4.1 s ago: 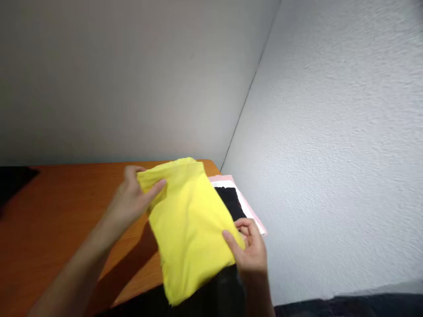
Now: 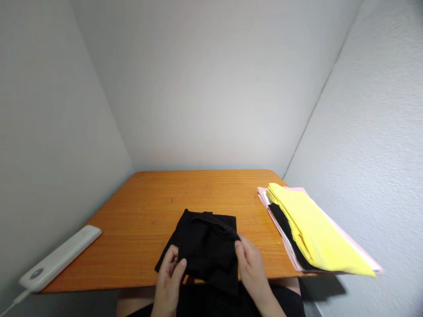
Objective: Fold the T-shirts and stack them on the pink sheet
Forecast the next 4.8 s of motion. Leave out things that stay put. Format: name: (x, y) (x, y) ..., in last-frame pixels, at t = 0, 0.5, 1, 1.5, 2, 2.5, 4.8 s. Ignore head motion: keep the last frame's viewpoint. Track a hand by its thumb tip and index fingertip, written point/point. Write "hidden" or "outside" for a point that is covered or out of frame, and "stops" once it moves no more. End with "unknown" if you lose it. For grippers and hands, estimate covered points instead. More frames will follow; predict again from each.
black T-shirt with white logo: (204, 248) (218, 277) (193, 256) (199, 217) (199, 217) (199, 217) (208, 232)
right hand: (237, 242)/(229, 242) (305, 276)/(294, 267) (286, 143)/(280, 144) (219, 186)/(222, 180) (217, 190)/(223, 182) (220, 198)/(228, 190) (238, 180)/(241, 181)

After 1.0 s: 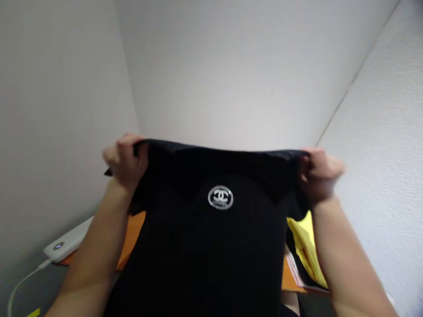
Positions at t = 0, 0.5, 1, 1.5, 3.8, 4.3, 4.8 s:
black T-shirt with white logo: (211, 236) (204, 216) (204, 216) (204, 216) (209, 235) (216, 235) (194, 242)
left hand: (141, 143)/(137, 139) (187, 187)/(186, 184) (187, 188)/(184, 182) (184, 194)/(183, 187) unknown
right hand: (297, 155)/(291, 156) (225, 190)/(229, 185) (223, 194)/(229, 187) (225, 202)/(233, 195) (244, 187)/(247, 189) (243, 173)/(245, 176) (185, 172)/(188, 172)

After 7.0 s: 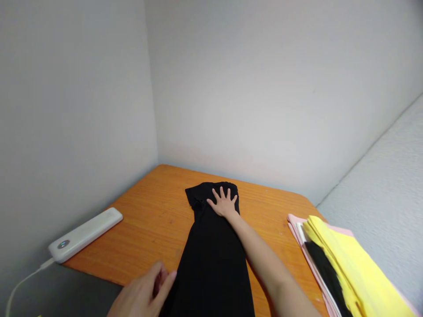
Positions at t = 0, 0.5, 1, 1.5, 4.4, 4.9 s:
black T-shirt with white logo: (213, 248) (210, 239) (209, 234) (210, 234) (218, 260) (218, 260)

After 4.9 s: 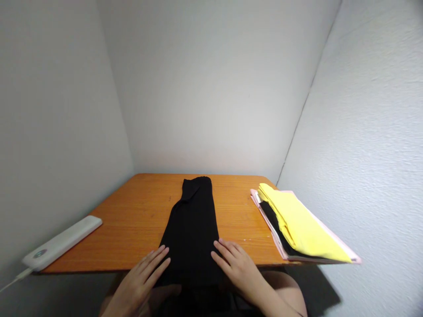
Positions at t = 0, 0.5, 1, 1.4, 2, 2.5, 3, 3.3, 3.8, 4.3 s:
black T-shirt with white logo: (193, 231) (198, 236) (200, 219) (202, 226) (202, 226) (202, 226) (197, 240) (261, 213) (295, 219) (301, 223)
right hand: (229, 268)/(212, 256) (234, 246)/(227, 246) (215, 188)/(216, 194) (201, 202)/(206, 192) (203, 213)/(209, 201) (207, 213)/(213, 201) (220, 227)/(230, 226) (289, 198)/(298, 201) (310, 212)/(321, 217) (298, 222)/(294, 209)

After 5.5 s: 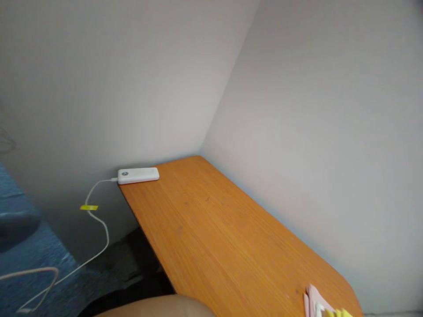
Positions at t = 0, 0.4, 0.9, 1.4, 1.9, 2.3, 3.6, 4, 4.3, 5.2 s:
yellow T-shirt: (338, 313) (285, 256) (238, 206) (204, 170) (184, 163) stops
black T-shirt with white logo: hidden hidden hidden (199, 164) (178, 165) stops
pink T-shirt: (313, 299) (285, 241) (263, 193) (248, 161) (205, 155) (215, 150) (242, 299) (258, 266) (266, 260) (238, 263)
white T-shirt: (319, 309) (278, 241) (244, 184) (220, 145) (198, 158) stops
plain folded black T-shirt: hidden hidden hidden (206, 175) (188, 162) stops

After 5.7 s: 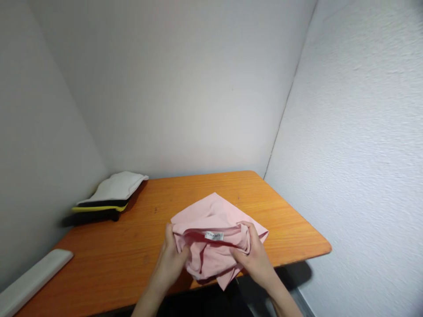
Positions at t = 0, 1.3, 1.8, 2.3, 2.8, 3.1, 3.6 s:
pink T-shirt: (215, 238) (243, 288) (237, 203) (210, 227) stops
left hand: (187, 243)/(183, 232) (173, 294)/(183, 297) (137, 131)/(130, 128) (171, 197)/(169, 191) (171, 200)/(165, 193) stops

